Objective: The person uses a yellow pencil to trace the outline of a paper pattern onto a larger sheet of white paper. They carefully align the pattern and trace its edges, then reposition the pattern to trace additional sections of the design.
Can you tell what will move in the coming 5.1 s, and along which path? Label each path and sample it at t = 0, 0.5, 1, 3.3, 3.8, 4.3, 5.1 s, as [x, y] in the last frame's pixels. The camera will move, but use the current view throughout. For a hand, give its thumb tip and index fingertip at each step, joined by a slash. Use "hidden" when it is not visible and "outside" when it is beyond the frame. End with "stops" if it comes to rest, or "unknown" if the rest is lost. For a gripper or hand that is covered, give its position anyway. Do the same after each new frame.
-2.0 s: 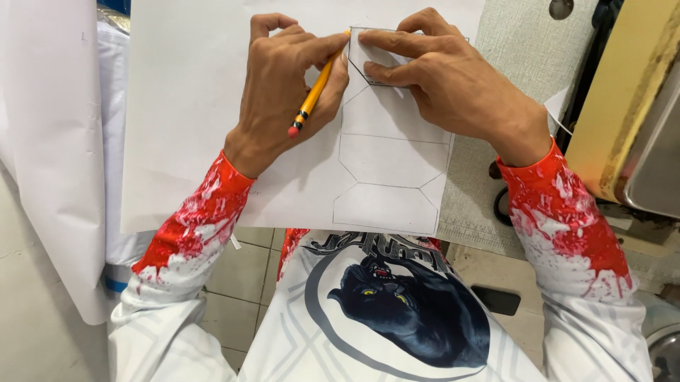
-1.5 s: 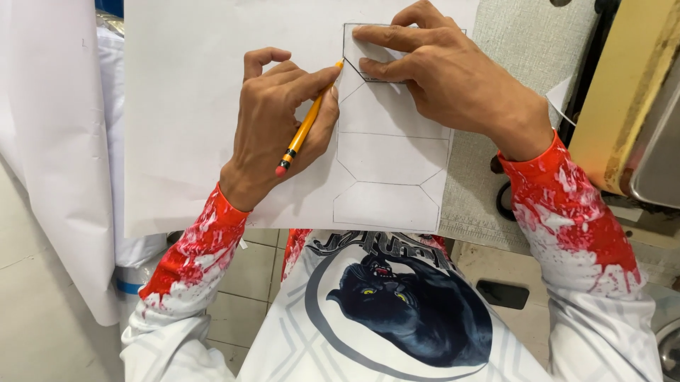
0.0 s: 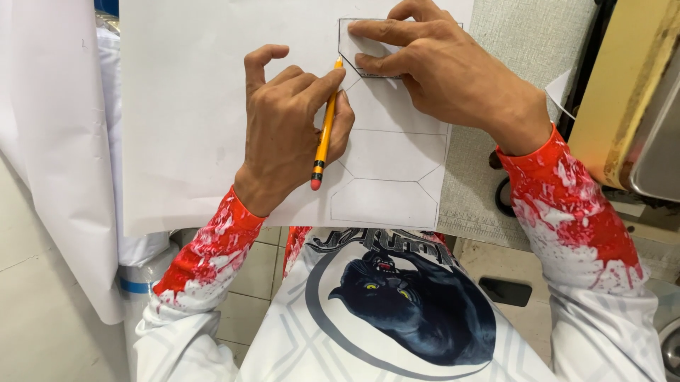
yellow pencil: [327, 123] [323, 133] [312, 95] [268, 42] [293, 6] outside outside
small paper pattern with cut corners: [395, 48] [395, 48] [395, 48] hidden [394, 25] [390, 11] [391, 24]
left hand: [334, 89]/[342, 85] [341, 99]/[354, 91] [326, 63]/[337, 59] [306, 13]/[290, 16] unknown

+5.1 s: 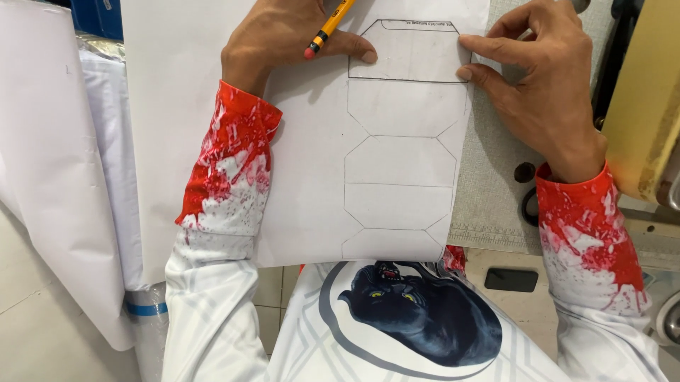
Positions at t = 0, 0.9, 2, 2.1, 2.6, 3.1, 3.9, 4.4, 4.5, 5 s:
yellow pencil: [333, 22] [330, 24] [330, 26] [329, 25] [332, 27] [354, 33] [414, 89] [436, 68] [436, 65] [432, 72]
small paper pattern with cut corners: [409, 52] [410, 54] [411, 55] [410, 54] [412, 55] [414, 54] [438, 51] [409, 52] stops
left hand: [377, 56]/[315, 17] [375, 60]/[333, 2] [376, 62]/[318, 20] [377, 61]/[317, 19] [376, 60]/[331, 3] [378, 58]/outside [428, 82]/[438, 68] [448, 119]/[444, 70] [456, 140]/[448, 69] [466, 143]/[450, 68]
right hand: [457, 61]/[467, 39] [462, 63]/[466, 46] [464, 64]/[468, 46] [462, 64]/[468, 47] [463, 64]/[470, 45] [475, 56]/[447, 56] [468, 71]/[447, 57] [467, 71]/[445, 58] [466, 72]/[443, 58] [465, 59]/[451, 45]

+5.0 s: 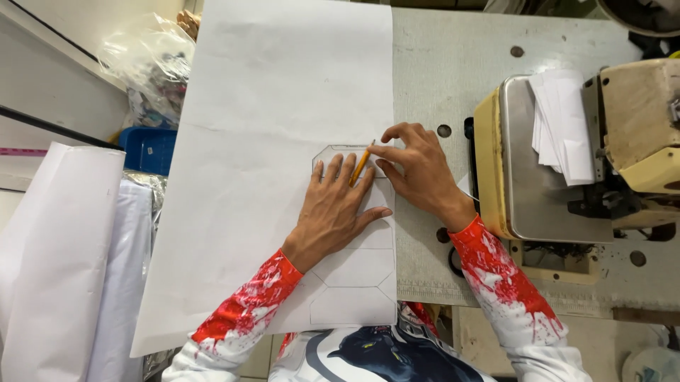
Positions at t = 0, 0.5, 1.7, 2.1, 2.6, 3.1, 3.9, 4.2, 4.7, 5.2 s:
yellow pencil: [359, 168] [375, 156] [413, 113] [384, 125] [378, 120] [377, 122] [414, 132] [420, 133] [428, 150] [433, 170]
right hand: [379, 160]/[368, 153] [395, 156]/[383, 140] [415, 128]/[412, 127] [349, 131]/[350, 130] [345, 131]/[345, 133] [348, 133]/[345, 134] [389, 138]/[389, 139] [395, 138]/[400, 138] [394, 148]/[391, 149] [403, 164]/[401, 164]

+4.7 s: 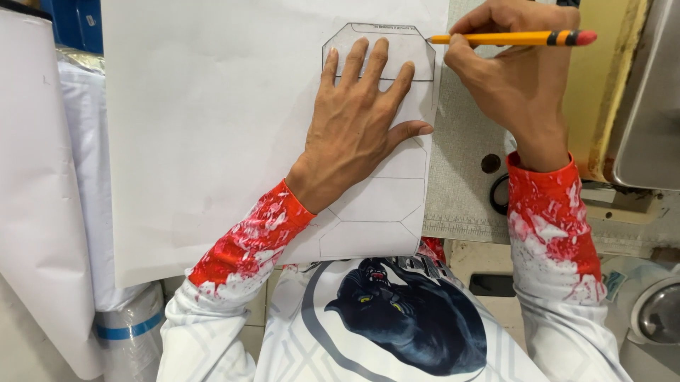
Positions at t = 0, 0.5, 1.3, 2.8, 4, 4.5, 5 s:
yellow pencil: [512, 38] [512, 74] [487, 113] [326, 4] [317, 5] [319, 9] [321, 3]
left hand: [432, 126]/[408, 64] [433, 127]/[407, 62] [430, 127]/[403, 63] [433, 145]/[405, 70] stops
right hand: [458, 31]/[450, 34] [466, 61]/[461, 60] [451, 87]/[451, 86] outside/[321, 13] outside/[313, 9] outside outside

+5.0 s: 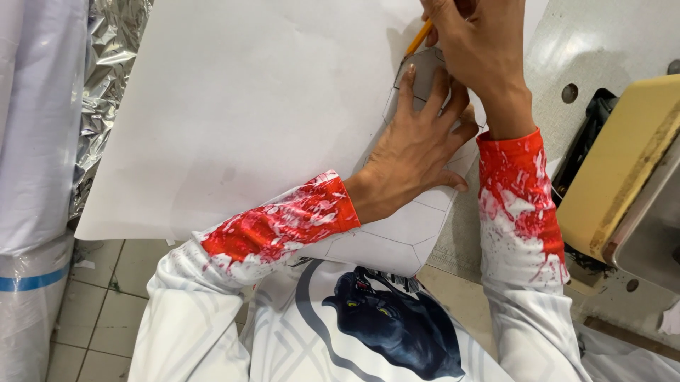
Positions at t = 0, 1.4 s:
yellow pencil: [428, 25] [445, 27]
right hand: outside/[437, 13] outside/[454, 12]

